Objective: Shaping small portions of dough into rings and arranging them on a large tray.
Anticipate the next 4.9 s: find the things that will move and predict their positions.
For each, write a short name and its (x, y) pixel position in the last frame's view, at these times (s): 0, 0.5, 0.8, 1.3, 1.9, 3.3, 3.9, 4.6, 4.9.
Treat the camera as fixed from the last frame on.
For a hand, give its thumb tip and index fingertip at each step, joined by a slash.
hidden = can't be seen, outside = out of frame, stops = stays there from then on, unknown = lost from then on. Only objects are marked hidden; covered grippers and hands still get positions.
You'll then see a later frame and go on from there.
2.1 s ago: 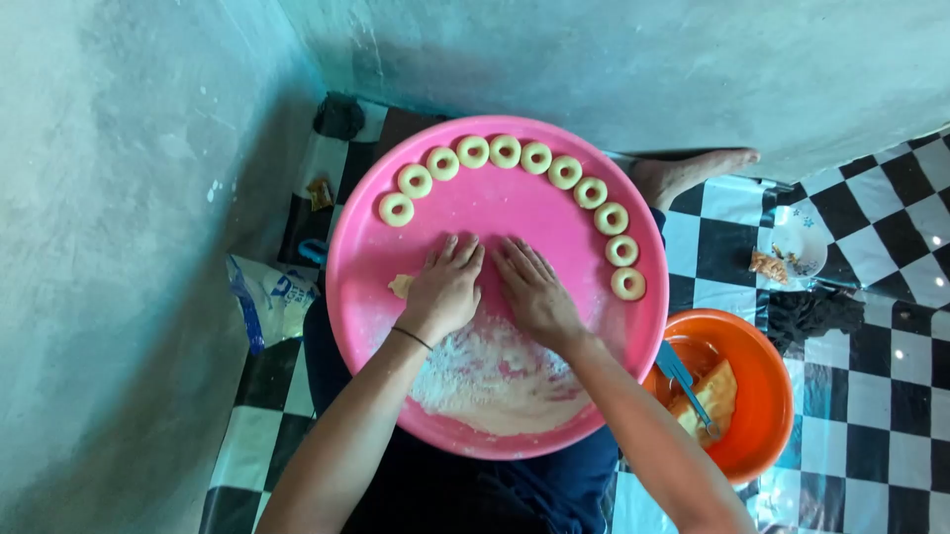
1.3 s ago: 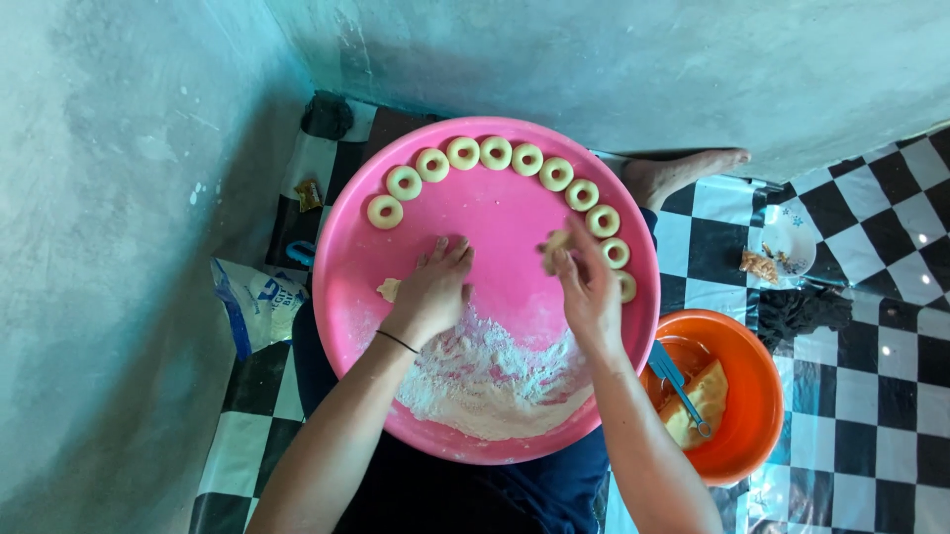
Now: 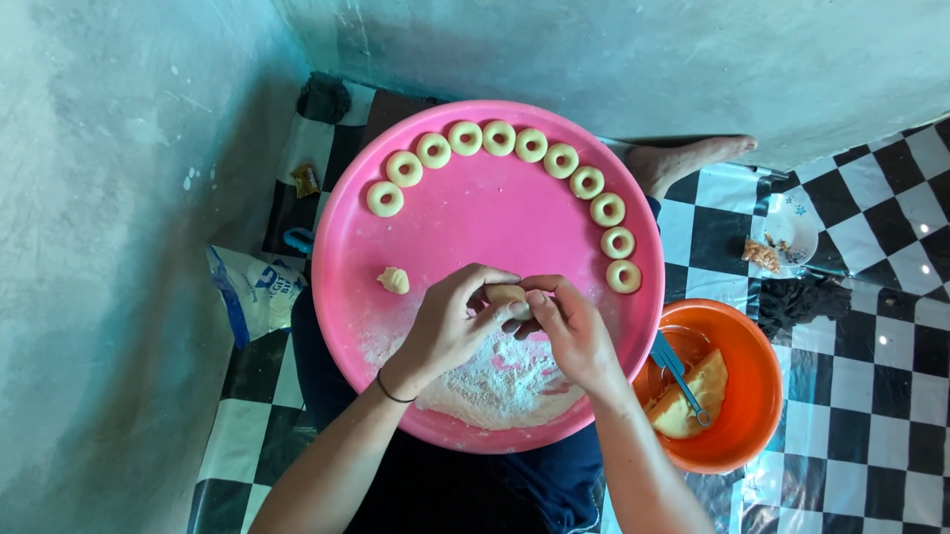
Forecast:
pale yellow dough portion: (506, 297) (516, 299) (521, 301) (536, 292) (513, 308) (514, 318) (510, 296) (502, 299) (498, 302)
left hand: (514, 308)/(517, 279) (521, 309)/(516, 289) (507, 309)/(506, 297) (484, 294)/(481, 280) (517, 322)/(517, 292) (507, 339)/(521, 309) (505, 314)/(508, 277) (497, 304)/(504, 284) (478, 300)/(488, 280)
right hand: (538, 293)/(519, 278) (529, 307)/(527, 283) (546, 302)/(544, 288) (595, 295)/(600, 278) (520, 343)/(518, 293) (530, 326)/(537, 296) (526, 302)/(525, 274) (518, 316)/(519, 294) (528, 342)/(521, 318)

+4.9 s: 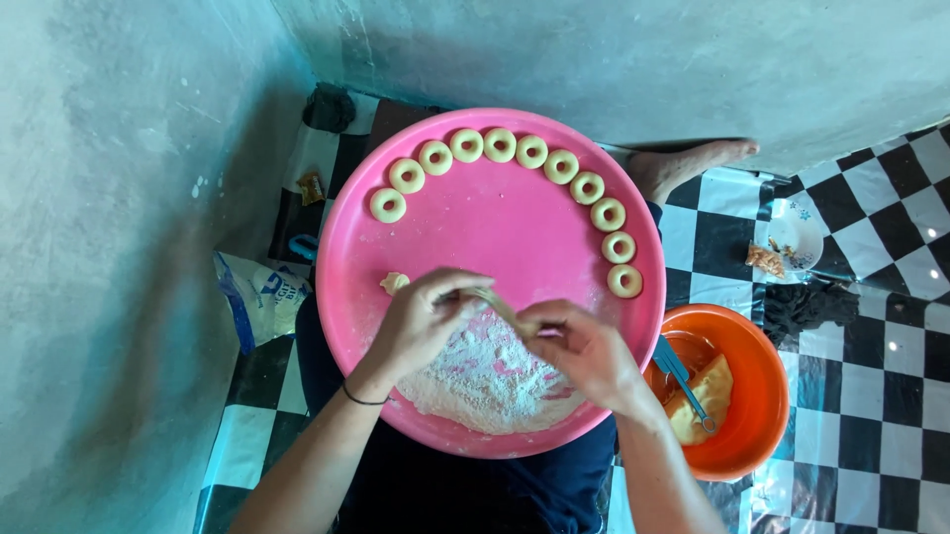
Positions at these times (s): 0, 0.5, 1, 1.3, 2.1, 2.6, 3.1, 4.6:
pale yellow dough portion: (499, 307) (491, 316) (507, 314) (491, 327) (502, 312) (504, 307) (513, 305) (524, 312)
left hand: (480, 305)/(489, 285) (493, 326)/(504, 291) (453, 299)/(468, 284) (460, 300)/(476, 279) (490, 323)/(504, 298) (494, 310)/(497, 296) (473, 295)/(481, 280) (513, 323)/(517, 297)
right hand: (529, 347)/(521, 323) (496, 357)/(498, 300) (544, 329)/(542, 305) (529, 340)/(528, 335) (522, 312)/(516, 292) (508, 316)/(512, 293) (546, 330)/(544, 305) (528, 337)/(531, 308)

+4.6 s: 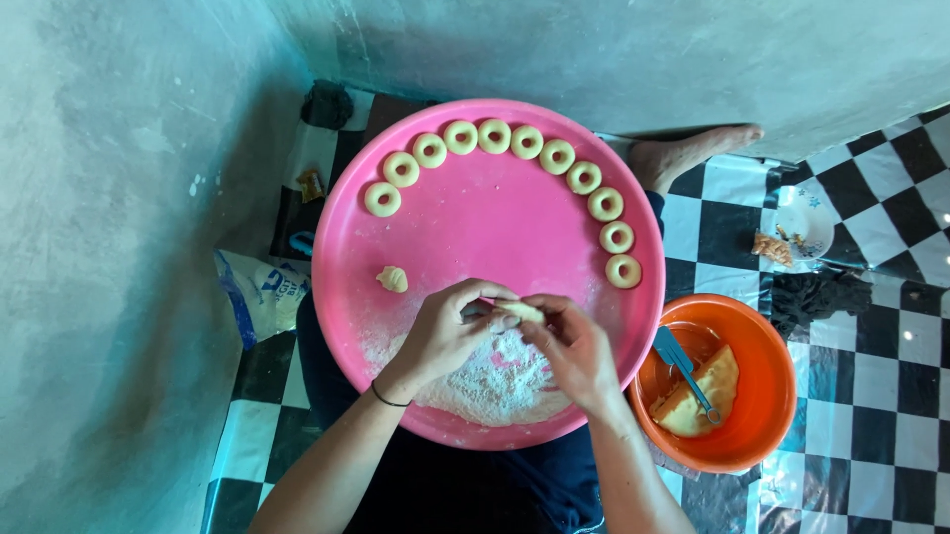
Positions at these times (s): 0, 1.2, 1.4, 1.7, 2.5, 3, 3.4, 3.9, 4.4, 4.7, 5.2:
pale yellow dough portion: (520, 310) (533, 294) (503, 310) (506, 322) (516, 327) (484, 299) (330, 281) hidden hidden hidden hidden
left hand: (509, 321)/(512, 295) (480, 312)/(482, 283) (501, 332)/(508, 279) (507, 353)/(515, 307) (477, 338)/(490, 309) (482, 300)/(494, 279) (330, 252)/(340, 224) (477, 310)/(535, 279) (450, 287)/(523, 272) (446, 270)/(522, 268) (432, 280)/(447, 259)
right hand: (524, 335)/(527, 306) (582, 295)/(593, 279) (498, 327)/(506, 321) (521, 339)/(526, 321) (563, 331)/(560, 310) (491, 348)/(481, 341) (696, 315)/(705, 286) (419, 422)/(443, 313) (438, 410)/(444, 324) (427, 403)/(419, 346) (490, 283)/(482, 241)

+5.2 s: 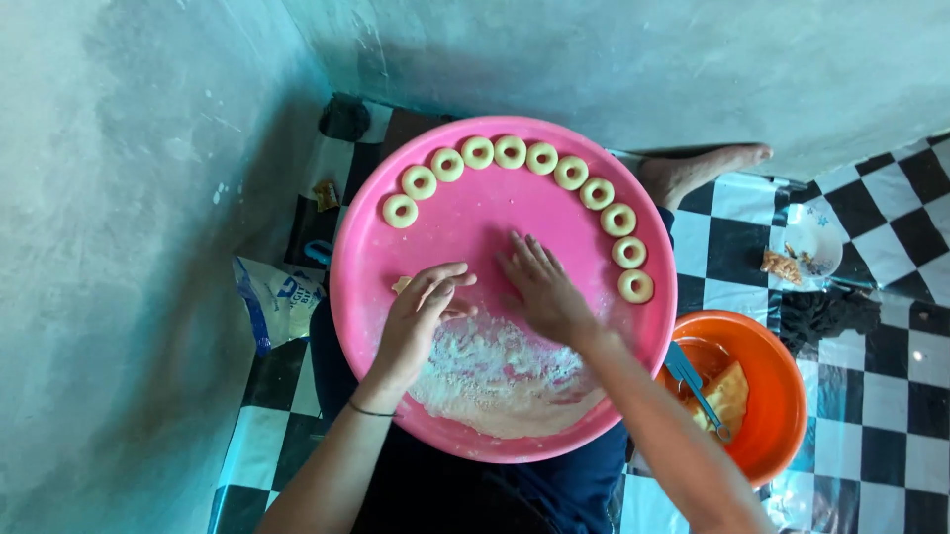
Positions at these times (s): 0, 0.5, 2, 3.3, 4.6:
left hand: (448, 284)/(462, 265) (416, 294)/(427, 299) (436, 301)/(447, 309) (431, 305)/(443, 313) (501, 275)/(512, 249)
right hand: (502, 290)/(495, 249) (488, 247)/(509, 270) (500, 247)/(499, 261) (514, 201)/(513, 223) (535, 292)/(528, 253)

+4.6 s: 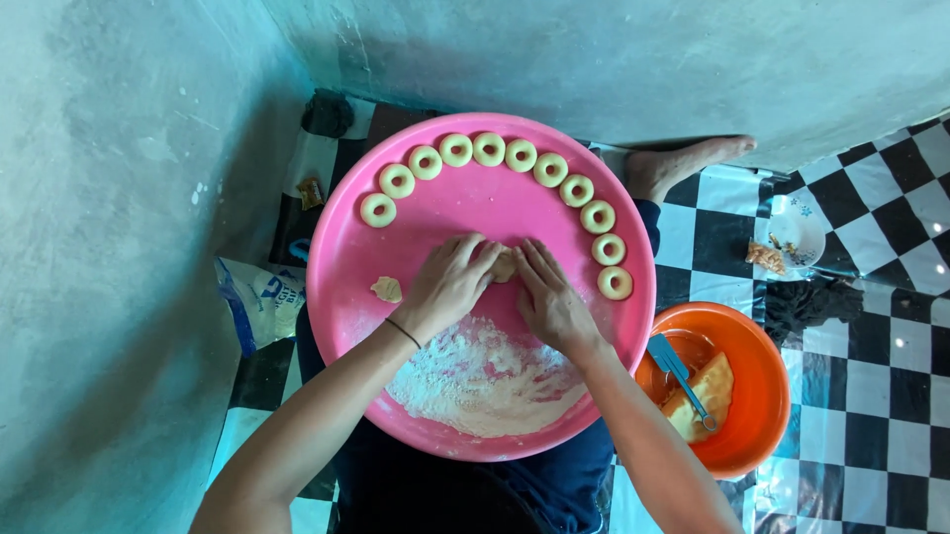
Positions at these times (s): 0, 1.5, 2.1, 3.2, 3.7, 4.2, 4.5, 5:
pale yellow dough portion: (502, 266) (501, 260) (505, 266) (501, 269) (498, 272) (509, 280) (509, 285) (500, 284)
left hand: (487, 273)/(497, 246) (503, 272)/(496, 240) (496, 283)/(496, 248) (481, 308)/(497, 269) (476, 313)/(490, 276) (488, 304)/(503, 266) (482, 304)/(503, 280) (460, 277)/(479, 260)
right hand: (522, 289)/(513, 249) (505, 281)/(509, 237) (514, 282)/(515, 244) (515, 302)/(513, 261) (516, 303)/(510, 268) (518, 302)/(516, 258) (525, 309)/(516, 275) (530, 299)/(530, 270)

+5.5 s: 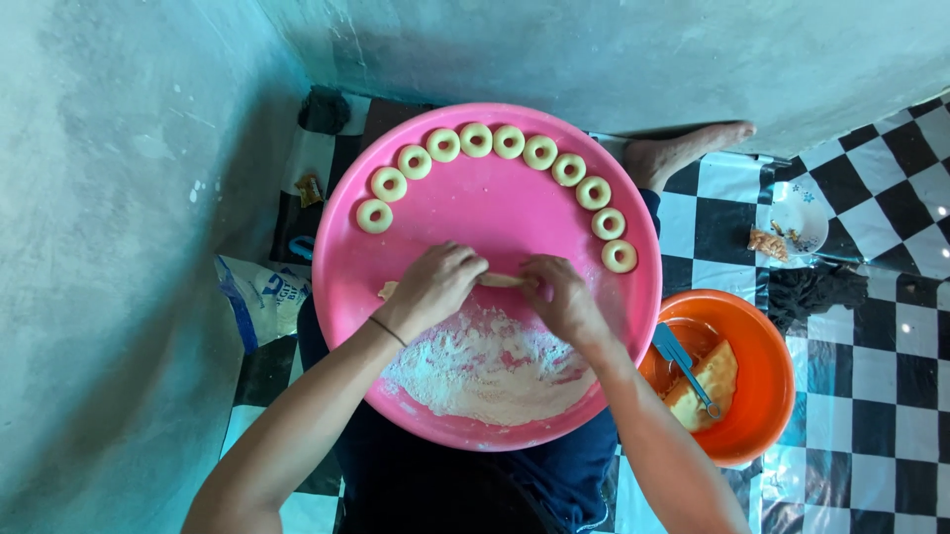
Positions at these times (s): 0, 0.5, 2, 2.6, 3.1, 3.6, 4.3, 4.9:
pale yellow dough portion: (502, 280) (496, 257) (513, 262) (517, 271) (514, 283) (504, 287) (515, 281) (545, 255)
left hand: (473, 274)/(483, 266) (492, 269)/(500, 231) (510, 274)/(521, 246) (514, 287)/(517, 271) (517, 298)/(517, 251) (513, 295)/(508, 268) (498, 280)/(502, 262) (496, 288)/(503, 245)
right hand: (523, 284)/(519, 272) (502, 261)/(495, 227) (520, 267)/(523, 244) (551, 270)/(548, 256) (519, 313)/(526, 282) (508, 304)/(516, 273) (534, 296)/(530, 283) (590, 265)/(598, 256)

